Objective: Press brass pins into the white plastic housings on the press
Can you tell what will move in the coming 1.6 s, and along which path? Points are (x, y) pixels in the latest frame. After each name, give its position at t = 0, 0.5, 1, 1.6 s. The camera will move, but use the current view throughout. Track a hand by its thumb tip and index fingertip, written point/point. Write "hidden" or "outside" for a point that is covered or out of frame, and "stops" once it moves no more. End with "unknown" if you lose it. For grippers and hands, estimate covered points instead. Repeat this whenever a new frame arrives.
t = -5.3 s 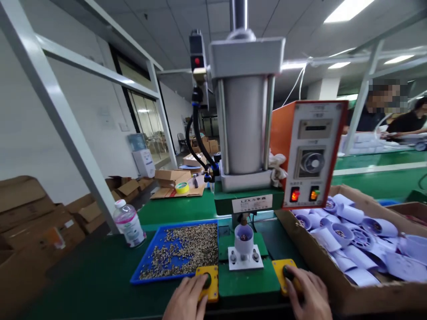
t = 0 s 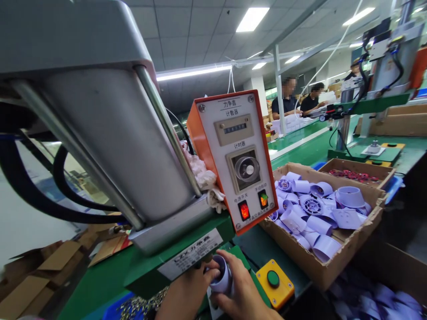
white cylindrical plastic housing: (220, 275) (224, 275) (233, 277) (233, 277)
right hand: (223, 302)/(214, 256) (227, 301)/(218, 256) (287, 305)/(281, 290) (273, 295)/(270, 281)

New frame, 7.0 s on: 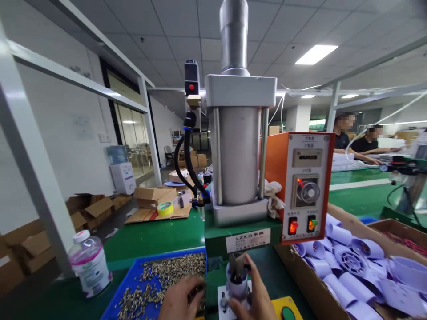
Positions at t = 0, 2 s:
right hand: (238, 297)/(246, 257) outside/(291, 314)

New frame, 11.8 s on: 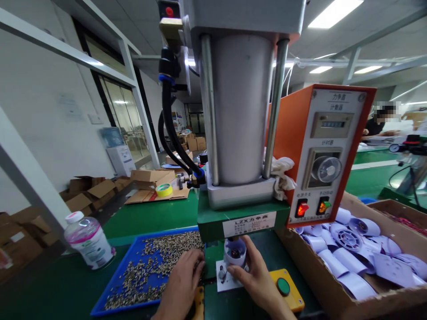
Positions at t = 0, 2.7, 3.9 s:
white cylindrical plastic housing: (235, 254) (261, 246) (236, 259)
right hand: (231, 268)/(237, 236) (263, 253)/(264, 239) (236, 270)/(234, 248)

